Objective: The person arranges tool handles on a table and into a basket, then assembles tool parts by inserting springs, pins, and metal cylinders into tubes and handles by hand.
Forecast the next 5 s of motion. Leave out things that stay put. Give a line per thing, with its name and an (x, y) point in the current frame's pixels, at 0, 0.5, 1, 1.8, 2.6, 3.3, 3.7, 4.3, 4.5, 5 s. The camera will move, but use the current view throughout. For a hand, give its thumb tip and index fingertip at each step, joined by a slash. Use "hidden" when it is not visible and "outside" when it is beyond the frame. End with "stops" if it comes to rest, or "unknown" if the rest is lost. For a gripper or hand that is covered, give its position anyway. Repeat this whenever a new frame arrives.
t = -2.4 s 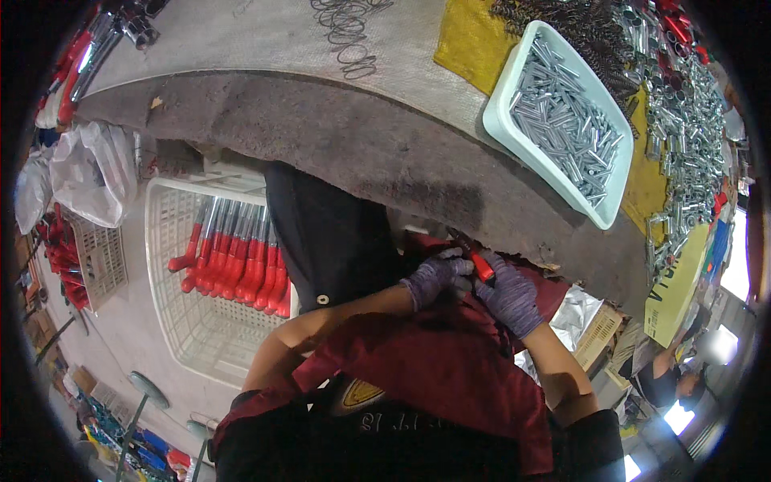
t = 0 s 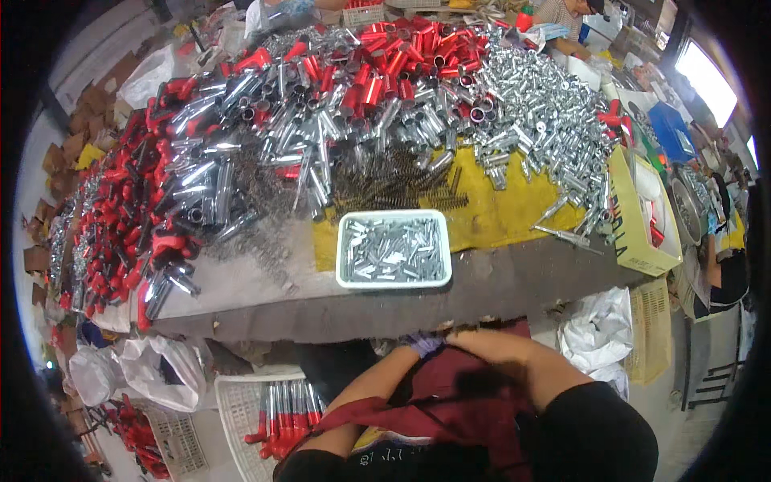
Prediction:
assembled tool with red grip and chrome barrel: hidden hidden (464, 340) (292, 431) (265, 419) (262, 411) stops
steel plunger with thin rod: (571, 239) (571, 239) (571, 239) (571, 239) (571, 239) (571, 239) (571, 239) (545, 228) (540, 236) (486, 261)
left hand: (442, 334)/(448, 327) (444, 340)/(453, 333) (387, 317)/(393, 305) (300, 411)/(287, 408) (274, 427)/(271, 423) (198, 419)/(187, 411) (261, 342)/(248, 312) (473, 268)/(472, 245) (507, 267)/(508, 256) (459, 210)/(458, 205)

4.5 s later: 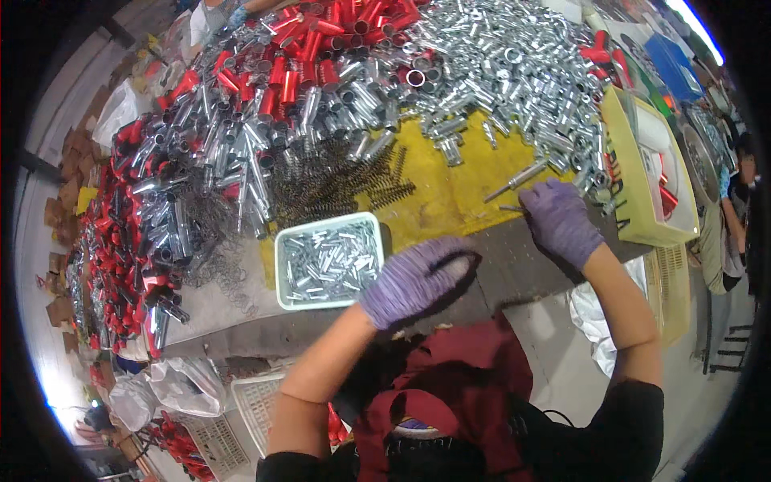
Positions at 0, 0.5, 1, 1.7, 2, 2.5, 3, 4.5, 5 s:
steel plunger with thin rod: (520, 210) (428, 268) (369, 252) (385, 263) (383, 272) (311, 287) hidden hidden hidden
slim steel inner tube: (257, 222) (257, 222) (257, 222) (256, 216) (250, 243) (273, 283) (335, 308) (284, 333) (230, 296)
wide thin-wire coil spring: hidden hidden hidden hidden hidden hidden hidden (258, 319) (227, 288)
left hand: (462, 268)/(468, 250) (380, 217)/(395, 201) (350, 255)/(327, 233) (275, 222)/(257, 219) (252, 258)/(254, 237) (272, 285)/(280, 267) (347, 334)/(346, 304) (292, 356)/(286, 332) (238, 321)/(237, 298)
right hand: (535, 218)/(531, 203) (455, 285)/(441, 275) (400, 287)/(390, 276) (395, 289)/(391, 279) (390, 298)/(384, 274) (323, 317)/(315, 282) (316, 295)/(328, 272) (239, 285)/(252, 282) (188, 241)/(187, 234)

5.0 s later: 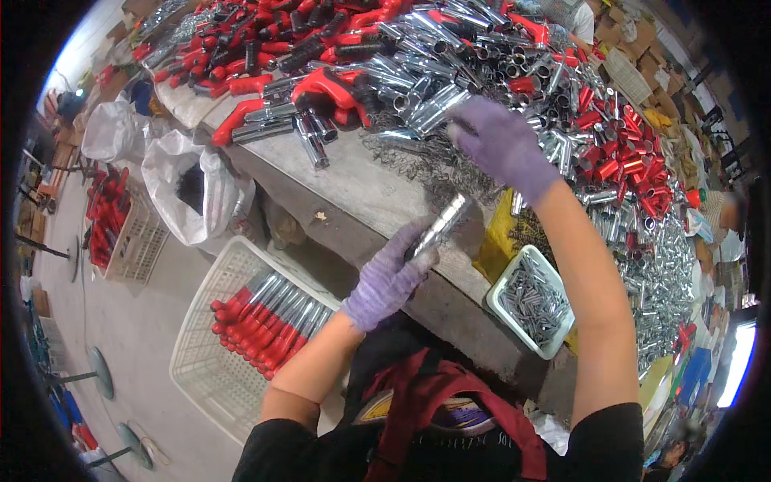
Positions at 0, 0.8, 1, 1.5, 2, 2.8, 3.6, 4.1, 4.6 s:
slim steel inner tube: (440, 228) (432, 215) (478, 259) (505, 371) hidden hidden hidden hidden hidden
wide thin-wire coil spring: (446, 219) (436, 207) (477, 251) hidden hidden hidden hidden hidden hidden
large chrome outer tube: (446, 113) (486, 118) (545, 206) (517, 338) (530, 362) (493, 337) (477, 329) (492, 343) (477, 385)
left hand: (432, 261)/(428, 229) (422, 237)/(424, 225) (451, 272)/(458, 266) (484, 332)/(496, 351) (508, 362)/(512, 366) (494, 353)/(492, 334) (476, 347)/(474, 332) (489, 366)/(483, 339) (469, 395)/(472, 366)
right hand: (456, 136)/(452, 126) (506, 126)/(509, 101) (584, 165)/(578, 159) (559, 288)/(554, 280) (572, 316)/(561, 311) (551, 306)/(549, 292) (525, 333)/(523, 320) (501, 361)/(509, 343) (494, 397)/(498, 376)

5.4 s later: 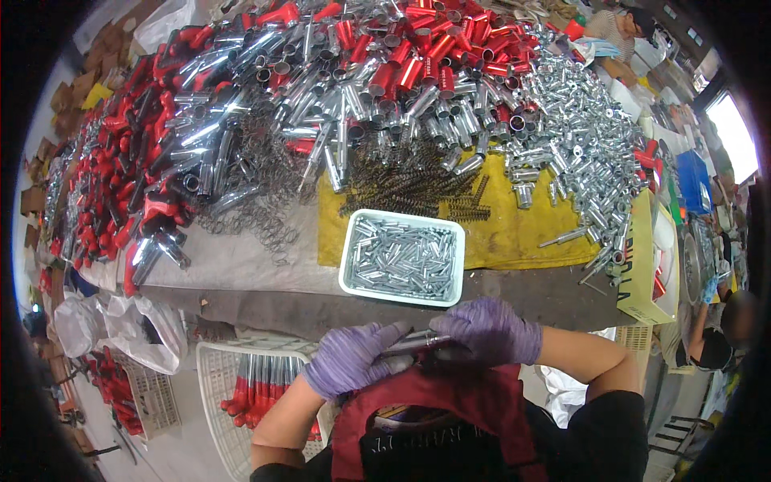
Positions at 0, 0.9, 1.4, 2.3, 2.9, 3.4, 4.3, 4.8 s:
large chrome outer tube: (416, 342) (358, 323) (418, 331) (315, 296) (326, 290) (326, 288) (273, 287) (285, 291)
red metal sleeve: hidden (451, 79) (458, 287) (334, 271) (350, 261) (353, 258) (243, 264) (267, 258)
long dark coil spring: hidden hidden hidden (458, 173) (426, 180) (342, 245) (218, 247) (246, 229)
red pistol-grip handle: (160, 208) (160, 208) (160, 208) (160, 208) (160, 208) (160, 208) (157, 202) (212, 104)
left hand: (409, 367)/(402, 331) (369, 358)/(365, 326) (413, 360)/(403, 332) (347, 300)/(317, 275) (349, 295)/(329, 267) (355, 299)/(338, 267) (271, 275)/(271, 272) (288, 279)/(289, 265)
right hand: (442, 359)/(435, 331) (443, 82)/(458, 77) (468, 291)/(454, 273) (463, 146)/(460, 136) (451, 181)/(439, 166) (363, 245)/(346, 237) (164, 206)/(158, 184) (234, 143)/(237, 93)

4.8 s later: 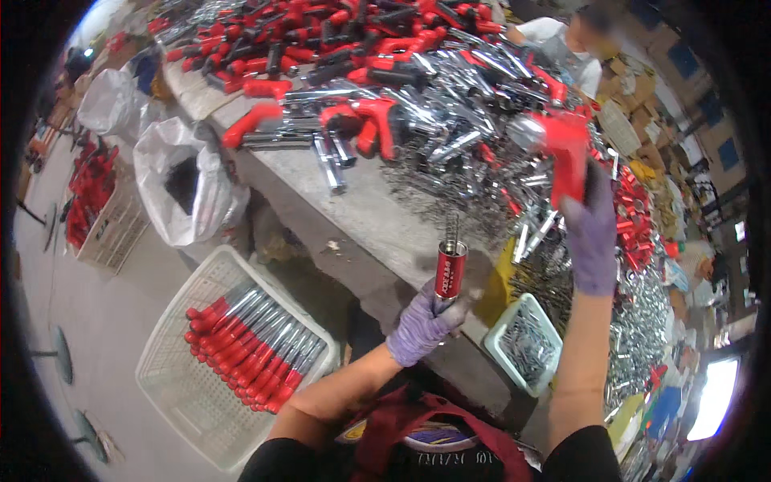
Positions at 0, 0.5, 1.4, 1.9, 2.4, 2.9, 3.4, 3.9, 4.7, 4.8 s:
large chrome outer tube: (442, 308) (468, 339) (470, 356) (460, 355) (456, 363) (455, 347) (459, 362) (443, 340) (508, 281) (514, 301)
red metal sleeve: (449, 270) (504, 335) (512, 363) (506, 362) (498, 371) (494, 365) (485, 375) (500, 366) (477, 354) (484, 376)
long dark coil spring: (452, 230) (531, 331) hidden hidden hidden hidden hidden hidden hidden hidden
red pistol-grip handle: (566, 145) (601, 342) (568, 370) (562, 369) (551, 382) (544, 392) (523, 398) (543, 390) (472, 403) (484, 411)
left hand: (466, 307)/(459, 290) (487, 363)/(491, 333) (481, 371)/(483, 342) (467, 375)/(470, 345) (462, 376)/(475, 351) (455, 364)/(460, 340) (454, 372)/(473, 348) (461, 367)/(484, 343) (495, 319)/(489, 292) (511, 348)/(503, 323)
right hand: (561, 194)/(568, 152) (594, 369)/(610, 323) (560, 390)/(564, 356) (553, 390)/(556, 357) (544, 398)/(546, 373) (542, 406)/(530, 391) (537, 406)/(552, 379) (545, 397)/(542, 385) (529, 381)/(535, 363) (566, 348)/(568, 341)

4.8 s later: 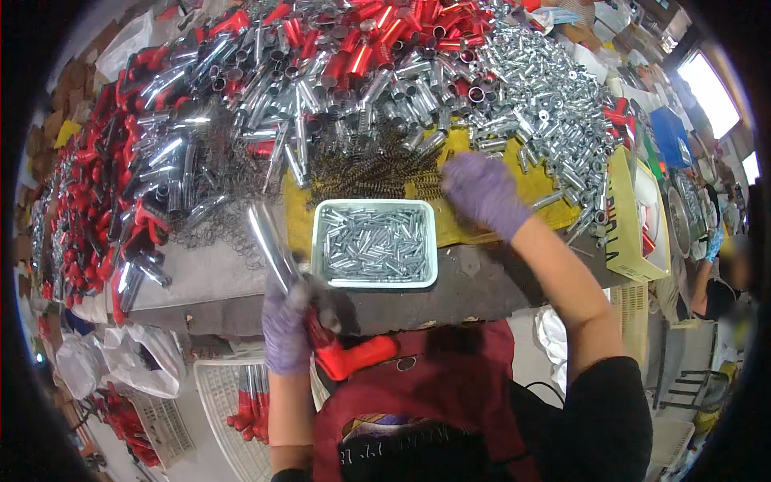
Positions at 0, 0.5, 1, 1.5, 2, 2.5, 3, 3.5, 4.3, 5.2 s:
large chrome outer tube: (273, 247) (399, 301) (408, 305) (409, 311) (405, 310) (406, 311) (402, 312) (401, 313) (398, 318) (383, 331)
small steel nozzle tube: hidden (484, 175) (428, 273) (439, 285) (439, 281) (439, 277) (433, 279) (427, 282) (422, 295) (397, 315)
short steel end cap: (491, 167) (491, 167) (491, 167) (470, 215) (408, 295) (426, 289) (422, 289) (419, 291) (415, 301) (399, 317)
left hand: (305, 288)/(303, 263) (412, 321)/(407, 299) (417, 330)/(409, 305) (416, 336)/(414, 307) (418, 328)/(410, 300) (419, 332)/(410, 306) (416, 332)/(408, 308) (414, 335)/(406, 309) (408, 339)/(401, 315) (396, 350)/(392, 325)
right hand: (459, 193)/(456, 183) (491, 158)/(489, 146) (429, 285)/(424, 272) (469, 219)/(469, 208) (434, 300)/(412, 276) (466, 240)/(459, 229) (480, 230)/(477, 220) (464, 254)/(462, 246) (553, 289)/(556, 281) (547, 295)/(546, 287)

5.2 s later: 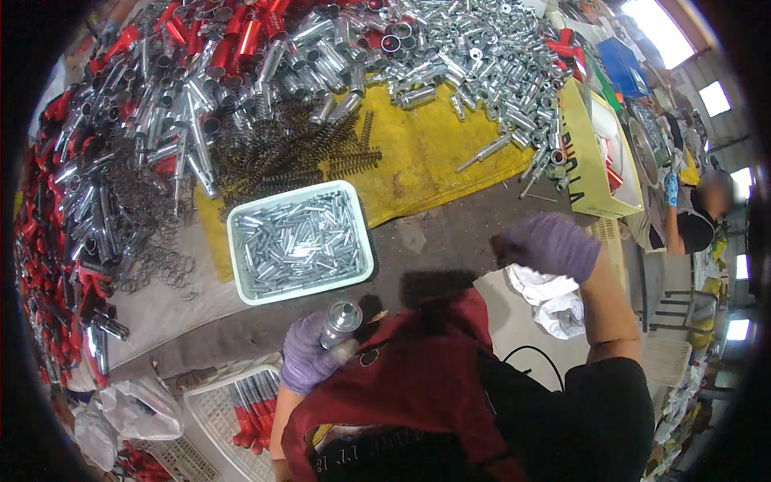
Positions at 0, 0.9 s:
right hand: (510, 254)/(507, 245) (401, 210)/(401, 198)

